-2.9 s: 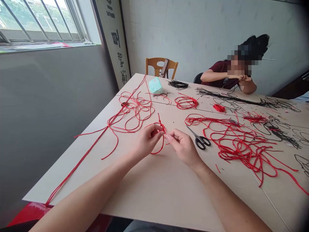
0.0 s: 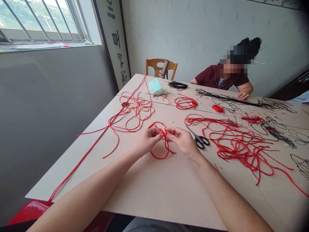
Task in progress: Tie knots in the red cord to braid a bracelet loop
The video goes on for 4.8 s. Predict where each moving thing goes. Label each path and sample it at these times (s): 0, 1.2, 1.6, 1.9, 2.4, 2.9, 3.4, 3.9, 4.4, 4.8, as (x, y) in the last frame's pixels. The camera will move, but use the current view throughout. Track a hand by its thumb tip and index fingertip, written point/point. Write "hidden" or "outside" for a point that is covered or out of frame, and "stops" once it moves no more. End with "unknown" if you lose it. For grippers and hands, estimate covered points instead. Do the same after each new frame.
red cord bracelet loop: (163, 137) (164, 137) (162, 133) (163, 134) (167, 135) (165, 134) (161, 131) (160, 131) (163, 135) (162, 137)
left hand: (164, 135)/(164, 138) (168, 138)/(169, 139) (163, 133)/(164, 134) (165, 135)/(165, 139) (169, 139)/(170, 138) (167, 134)/(167, 137) (162, 128)/(162, 131) (160, 128)/(160, 132) (166, 136)/(163, 141) (166, 139)/(162, 143)
right hand: (167, 135)/(165, 130) (180, 125)/(181, 127) (167, 132)/(164, 130) (168, 132)/(166, 133) (174, 129)/(175, 133) (172, 130)/(171, 134) (173, 131)/(173, 130) (162, 138)/(161, 141) (170, 135)/(169, 138) (167, 136)/(166, 139)

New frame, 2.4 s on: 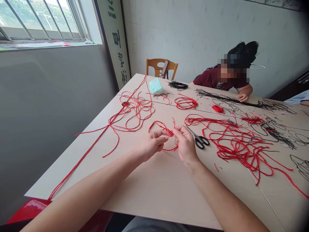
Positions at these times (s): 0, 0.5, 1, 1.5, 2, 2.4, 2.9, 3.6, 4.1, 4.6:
red cord bracelet loop: (167, 134) (165, 134) (161, 130) (160, 130) (163, 134) (162, 136) (161, 139) (162, 141) (164, 138) (163, 137)
left hand: (169, 138)/(170, 137) (167, 133)/(167, 136) (162, 128)/(162, 130) (160, 128)/(160, 131) (166, 135)/(163, 140) (166, 138)/(162, 142) (162, 143)/(163, 146) (167, 145)/(163, 149) (166, 139)/(165, 139) (166, 137)/(163, 139)
right hand: (175, 128)/(175, 132) (172, 130)/(171, 133) (174, 130)/(173, 129) (162, 137)/(161, 140) (170, 134)/(169, 137) (168, 135)/(166, 138) (167, 144)/(164, 142) (170, 143)/(168, 146) (171, 138)/(170, 142) (169, 136)/(167, 137)

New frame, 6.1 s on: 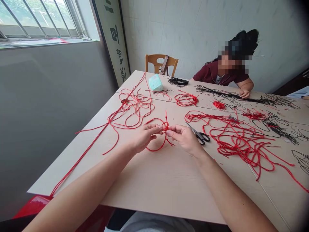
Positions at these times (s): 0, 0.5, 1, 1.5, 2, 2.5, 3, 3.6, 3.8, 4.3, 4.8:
red cord bracelet loop: (163, 131) (157, 127) (162, 135) (159, 133) (160, 133) (161, 130) (164, 130) (164, 131) (163, 131) (161, 130) (158, 131)
left hand: (162, 127)/(163, 132) (151, 119)/(149, 121) (166, 131)/(167, 134) (166, 131)/(162, 134) (166, 130)/(163, 134) (164, 127)/(166, 130) (165, 129)/(168, 133) (162, 128)/(164, 131) (166, 131)/(166, 133) (165, 130)/(164, 133) (162, 130)/(160, 134)
right hand: (168, 131)/(166, 132) (172, 129)/(173, 132) (175, 124)/(174, 126) (174, 126)/(175, 128) (175, 124)/(177, 127) (166, 129)/(162, 130) (173, 125)/(169, 131) (169, 128)/(169, 134) (169, 128)/(168, 133) (167, 128)/(166, 130) (163, 136)/(161, 138)

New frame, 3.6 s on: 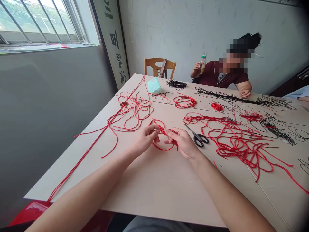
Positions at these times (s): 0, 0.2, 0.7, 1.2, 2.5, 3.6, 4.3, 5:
right hand: (168, 130)/(167, 136) (168, 130)/(166, 136) (165, 131)/(165, 132) (162, 138)/(160, 140) (169, 131)/(168, 133) (164, 132)/(165, 132) stops

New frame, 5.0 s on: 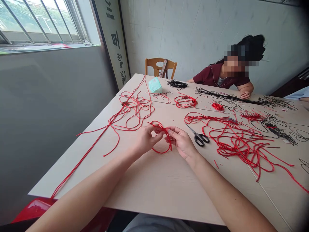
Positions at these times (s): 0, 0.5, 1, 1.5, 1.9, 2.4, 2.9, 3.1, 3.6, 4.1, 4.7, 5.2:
left hand: (165, 133)/(165, 133) (165, 131)/(164, 134) (164, 133)/(164, 136) (165, 136)/(164, 139) (163, 141)/(168, 143) (167, 139)/(169, 142) (167, 136)/(165, 139) (163, 131)/(161, 135) (163, 131)/(158, 136) (164, 134)/(164, 136) (167, 133)/(168, 134) (164, 131)/(165, 133)
right hand: (168, 130)/(167, 129) (168, 131)/(167, 130) (167, 132)/(166, 127) (172, 127)/(171, 129) (173, 127)/(175, 128) (175, 125)/(176, 126) (171, 127)/(169, 127) (165, 132)/(160, 133) (166, 135)/(164, 137) (167, 131)/(167, 131) (171, 128)/(171, 132) (169, 130)/(168, 134)

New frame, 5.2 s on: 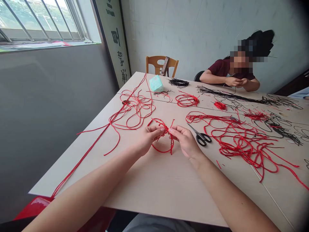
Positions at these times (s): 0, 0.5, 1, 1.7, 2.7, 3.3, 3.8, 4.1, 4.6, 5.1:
left hand: (165, 130)/(167, 132) (166, 132)/(166, 133) (166, 132)/(166, 135) (165, 132)/(165, 134) (164, 129)/(162, 131) (168, 132)/(166, 132) (166, 137)/(168, 136) (166, 136)/(167, 135) (166, 135)/(166, 137) (166, 139)/(163, 139)
right hand: (170, 129)/(169, 133) (169, 130)/(170, 132) (172, 128)/(167, 128) (173, 128)/(169, 130) (169, 131)/(167, 131) (168, 130)/(167, 132) (169, 135)/(165, 135) stops

